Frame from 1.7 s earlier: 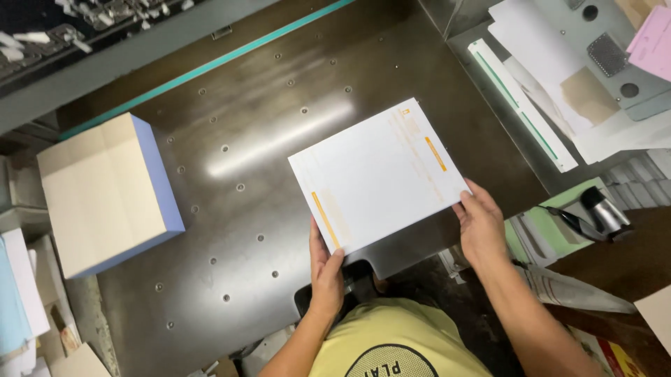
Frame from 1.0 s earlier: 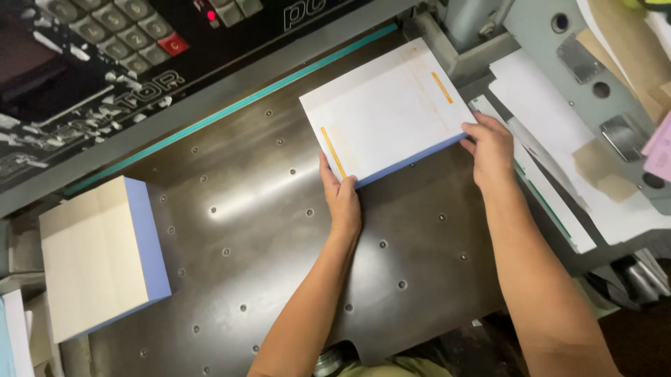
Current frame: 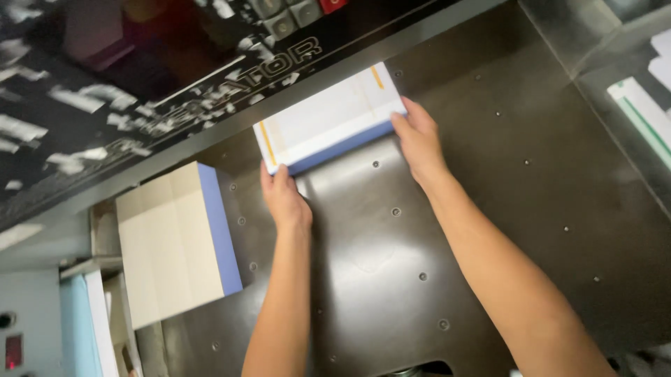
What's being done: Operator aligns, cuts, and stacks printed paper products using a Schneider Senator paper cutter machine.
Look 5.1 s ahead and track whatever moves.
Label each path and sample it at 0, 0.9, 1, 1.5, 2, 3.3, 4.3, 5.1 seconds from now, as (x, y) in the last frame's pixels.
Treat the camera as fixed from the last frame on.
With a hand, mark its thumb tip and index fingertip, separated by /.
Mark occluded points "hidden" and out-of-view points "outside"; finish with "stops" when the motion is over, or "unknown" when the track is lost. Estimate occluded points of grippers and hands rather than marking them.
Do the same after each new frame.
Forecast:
stack of white forms with orange print and blue edges: (329, 115) (329, 101) (329, 99) (329, 92) stops
beige cardboard sheet: (168, 246) (168, 246) (168, 246) (159, 265) (172, 277) outside (395, 211) hidden
left hand: (281, 166)/(266, 154) (265, 143)/(252, 137) (281, 194)/(262, 182) (292, 363)/(285, 344) (285, 364)/(277, 346) (332, 364)/(350, 340) (339, 253)/(330, 224) (267, 124)/(258, 116)
right hand: (392, 115)/(394, 96) (331, 121)/(347, 96) (309, 172)/(318, 151) (200, 264)/(238, 230) (229, 272)/(237, 241) (425, 353)/(402, 277) (470, 222)/(469, 210) (361, 55)/(361, 51)

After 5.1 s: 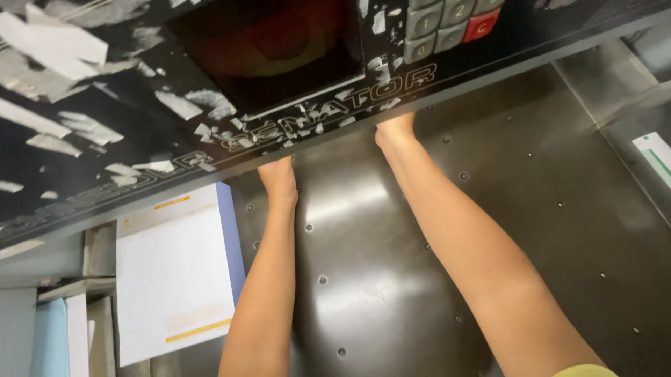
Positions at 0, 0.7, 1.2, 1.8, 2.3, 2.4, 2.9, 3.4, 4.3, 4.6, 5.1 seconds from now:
left hand: (286, 145)/(277, 136) (285, 132)/(278, 124) (280, 131)/(276, 123) (261, 128)/(264, 118) (266, 124)/(270, 114) (267, 125)/(272, 115) (330, 279)/(313, 260) outside outside outside outside
right hand: (379, 87)/(379, 83) (385, 89)/(388, 85) (385, 88)/(387, 87) (388, 86)/(384, 82) (386, 86)/(382, 81) (387, 89)/(383, 83) (469, 260)/(475, 226) outside outside/(645, 344) outside/(653, 351) outside/(648, 346)

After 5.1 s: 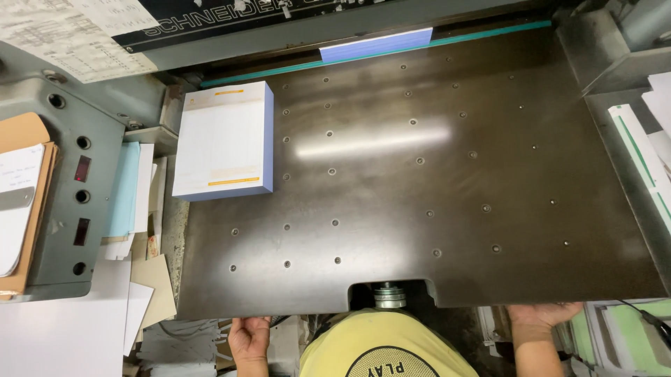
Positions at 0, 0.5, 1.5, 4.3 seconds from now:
bunch of blue paper trimmings: hidden hidden (373, 63) outside
left hand: (236, 308)/(240, 296) (237, 308)/(242, 295) (249, 287)/(233, 279) outside
right hand: (583, 286)/(558, 250) (585, 285)/(556, 246) (648, 289)/(651, 284) (418, 304)/(421, 289)

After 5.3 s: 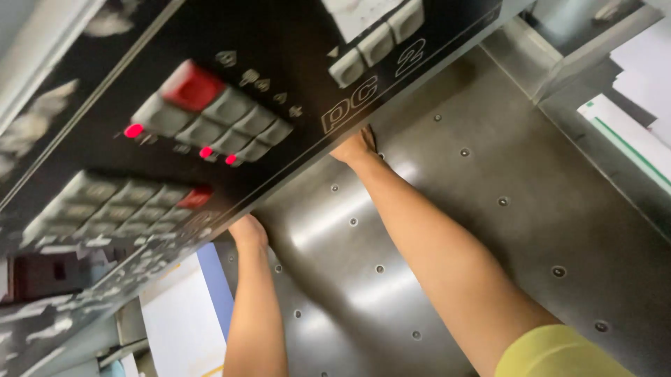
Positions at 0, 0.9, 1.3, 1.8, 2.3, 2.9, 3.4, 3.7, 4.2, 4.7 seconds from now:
stack of white forms with orange print and blue edges: hidden (351, 240) (334, 262) (331, 270) (332, 268) (328, 271) (343, 261) (336, 262) (331, 272) (309, 364)
beige cardboard sheet: hidden (341, 252) (348, 300) (597, 369) (596, 376) outside outside outside hidden hidden
left hand: (227, 199)/(226, 188) (302, 338)/(298, 316) (295, 346)/(293, 320) (285, 359)/(279, 337) (284, 358)/(279, 335) (280, 362)/(278, 339) (292, 350)/(288, 328) (290, 350)/(286, 327) (261, 335)/(289, 305) outside
right hand: (321, 133)/(330, 124) (380, 260)/(409, 236) (411, 287)/(416, 263) (626, 344)/(636, 318) (654, 349)/(657, 324) outside outside unknown

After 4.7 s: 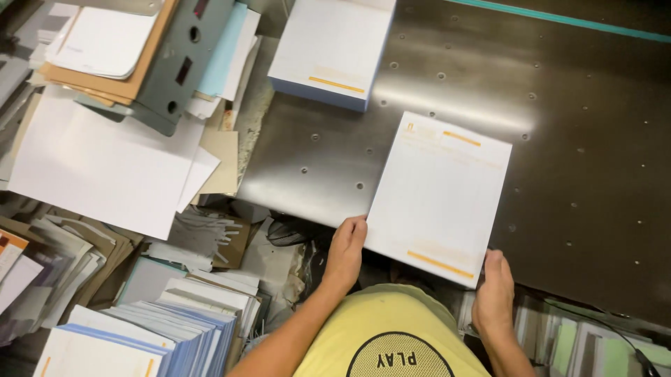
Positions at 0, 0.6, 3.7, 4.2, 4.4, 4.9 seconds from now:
stack of white forms with orange print and blue edges: (438, 198) (404, 215) hidden hidden hidden (291, 372)
left hand: (361, 224)/(367, 219) (342, 225)/(336, 197) (241, 164)/(218, 173) unknown
right hand: (501, 252)/(477, 247) (442, 240)/(440, 231) unknown

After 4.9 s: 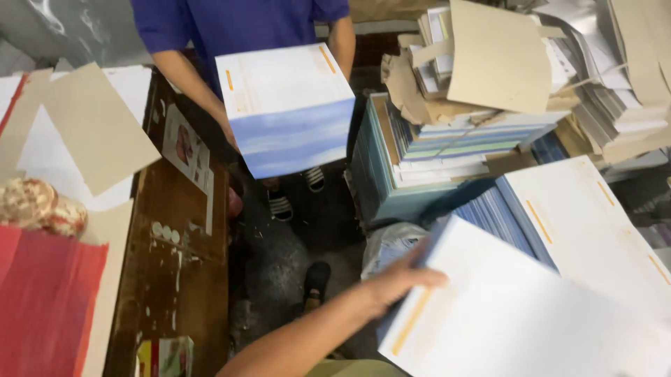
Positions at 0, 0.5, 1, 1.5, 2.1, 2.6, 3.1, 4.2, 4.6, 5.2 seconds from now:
stack of white forms with orange print and blue edges: (514, 314) (297, 79) (278, 99) (278, 98) hidden hidden hidden hidden hidden hidden
batch of large white printed sheets with blue edges: (592, 230) (592, 230) (592, 230) (592, 230) (592, 230) (592, 230) (592, 230) (532, 164) (533, 171) (532, 178)
left hand: (441, 280)/(441, 238) (217, 73)/(236, 85) (199, 94)/(221, 108) (188, 47)/(208, 68) (308, 178)/(298, 164) (389, 279)/(399, 267) (383, 266)/(386, 259) (513, 223)/(519, 215) (518, 221)/(514, 213) (510, 217)/(506, 210)
right hand: (602, 319)/(585, 308) (354, 33)/(349, 49) (381, 52)/(355, 76) (445, 166)/(428, 165) (432, 317)/(425, 313) outside outside outside outside (445, 328)/(451, 331)

